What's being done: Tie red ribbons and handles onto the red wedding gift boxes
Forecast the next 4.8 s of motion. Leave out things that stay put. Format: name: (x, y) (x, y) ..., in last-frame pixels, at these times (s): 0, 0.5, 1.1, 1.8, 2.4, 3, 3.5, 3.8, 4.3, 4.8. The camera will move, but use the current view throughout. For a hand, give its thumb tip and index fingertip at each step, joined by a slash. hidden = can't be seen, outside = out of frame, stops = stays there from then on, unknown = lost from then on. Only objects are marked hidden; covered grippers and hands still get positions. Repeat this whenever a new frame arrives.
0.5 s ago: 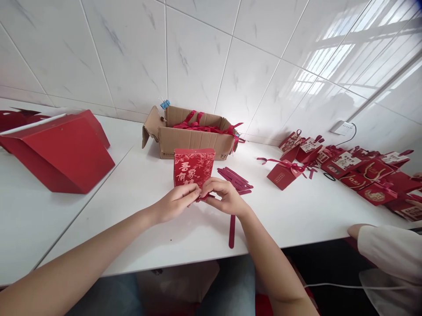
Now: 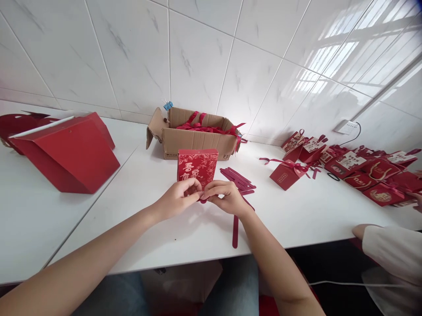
red floral gift box with gold characters: (197, 168) (197, 168) (197, 168) (203, 185) (200, 194) (200, 198) stops
dark red handle strap: (202, 198) (200, 198) (219, 183) (220, 184) (219, 185) (212, 186) (213, 189) (216, 187) (221, 185) (214, 190)
left hand: (205, 193)/(200, 197) (205, 194)/(202, 199) (184, 165)/(174, 157) (200, 175)/(199, 169) (197, 179)/(196, 175) (203, 182)/(203, 181) (202, 184)/(202, 182) (202, 183)/(201, 182) (199, 182)/(196, 181) (200, 182)/(201, 181)
right hand: (205, 199)/(201, 202) (206, 197)/(199, 205) (220, 182)/(220, 181) (221, 179)/(224, 177) (219, 184)/(222, 183) (211, 188)/(210, 186) (216, 188)/(214, 189) (219, 187)/(215, 188) (221, 183)/(221, 183) (213, 188)/(211, 188)

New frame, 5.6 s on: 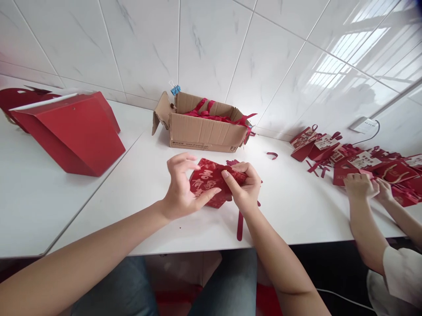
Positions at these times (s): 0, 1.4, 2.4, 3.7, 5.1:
dark red handle strap: (234, 177) (217, 161) (212, 173) (209, 179) (206, 182)
left hand: (219, 191)/(205, 173) (219, 157)/(224, 154) (213, 169)/(219, 173) (214, 179)/(219, 177) (213, 186)/(208, 183)
right hand: (225, 173)/(233, 177) (218, 189)/(225, 190) (219, 188)/(227, 189) (220, 185)/(226, 187) (221, 192)/(216, 182)

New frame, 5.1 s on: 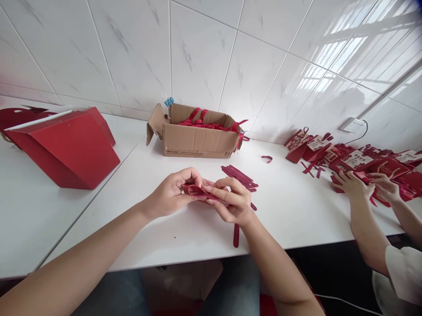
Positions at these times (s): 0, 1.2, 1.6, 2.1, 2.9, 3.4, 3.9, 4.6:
red floral gift box with gold characters: (201, 194) (209, 197) (268, 169) (283, 178) (277, 160) stops
plain red gift box: (69, 148) (69, 148) (69, 148) (69, 148) (69, 148) (70, 151) (172, 175) (200, 182)
dark red handle strap: (196, 190) (205, 184) (297, 149) (303, 154) (287, 142) stops
left hand: (205, 194)/(200, 191) (207, 192)/(205, 174) (210, 199)/(208, 176) (213, 206)/(215, 183) (196, 193)/(196, 171) (88, 152)/(11, 117) (163, 158)/(136, 124) (194, 164)/(194, 160)
right hand: (213, 199)/(206, 189) (217, 191)/(213, 182) (292, 158)/(292, 156) (301, 166)/(301, 164) (275, 173)/(277, 174) (275, 170)/(274, 172) (220, 155)/(226, 138) (210, 164)/(212, 159)

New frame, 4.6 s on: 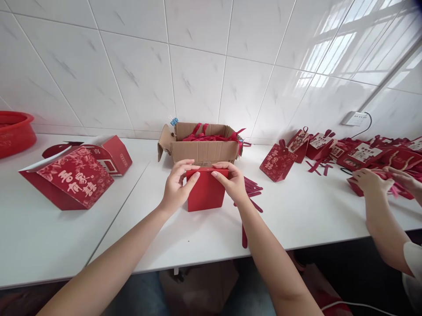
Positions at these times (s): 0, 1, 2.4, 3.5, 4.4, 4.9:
left hand: (199, 174)/(199, 171) (199, 175)/(195, 179) (184, 173)/(195, 169) (203, 150)/(205, 153) (200, 149)/(203, 150) (199, 154)/(199, 156)
right hand: (213, 173)/(215, 168) (213, 174)/(217, 179) (219, 168)/(217, 164) (211, 175)/(208, 170) stops

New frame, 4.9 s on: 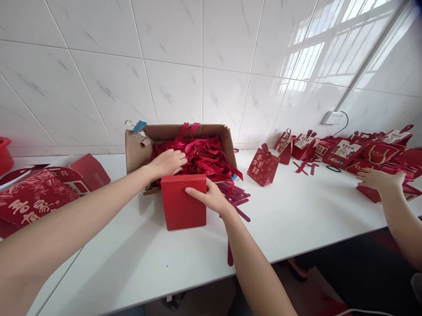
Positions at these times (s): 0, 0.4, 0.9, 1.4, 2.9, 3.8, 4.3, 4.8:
plain red gift box: (185, 202) (184, 203) (184, 203) (183, 203) (181, 207) (189, 204) (179, 220) (178, 211)
dark red handle strap: hidden (176, 160) (166, 147) (158, 140) (154, 220) (168, 195) (172, 189) (177, 190)
left hand: (180, 167)/(181, 169) (174, 156)/(171, 157) (156, 138)/(162, 138) (140, 129)/(140, 127) (177, 189)/(175, 188) (166, 211)/(169, 211) (170, 182)/(170, 186) (175, 192)/(178, 195)
right hand: (187, 190)/(189, 182) (187, 190)/(189, 183) (187, 190)/(188, 184) (186, 192)/(187, 183) (186, 192)/(194, 192) (197, 186)/(206, 188) (182, 200)/(188, 198) (183, 199)/(188, 197)

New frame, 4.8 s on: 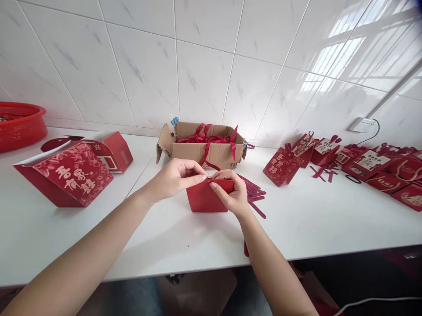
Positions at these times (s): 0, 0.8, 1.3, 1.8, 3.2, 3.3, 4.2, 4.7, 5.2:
plain red gift box: (208, 196) (197, 204) (198, 204) (198, 204) (198, 204) (197, 204) (194, 204) (194, 203) (203, 192)
dark red handle strap: (210, 175) (205, 193) (213, 176) (213, 176) (214, 178) (214, 179) (212, 179) (213, 174) (163, 149)
left hand: (209, 177)/(208, 180) (201, 195)/(207, 196) (198, 187)/(202, 194) (197, 187)/(200, 194) (201, 187)/(201, 193) (199, 187)/(202, 190) (204, 190)/(204, 192) (203, 186)/(203, 187) (135, 147)/(130, 148)
right hand: (212, 185)/(217, 184) (204, 203)/(210, 203) (205, 198)/(205, 193) (205, 200)/(204, 200) (203, 198)/(205, 196) (203, 198)/(204, 196) (202, 200)/(206, 198) (203, 196)/(203, 189) (210, 181)/(211, 178)

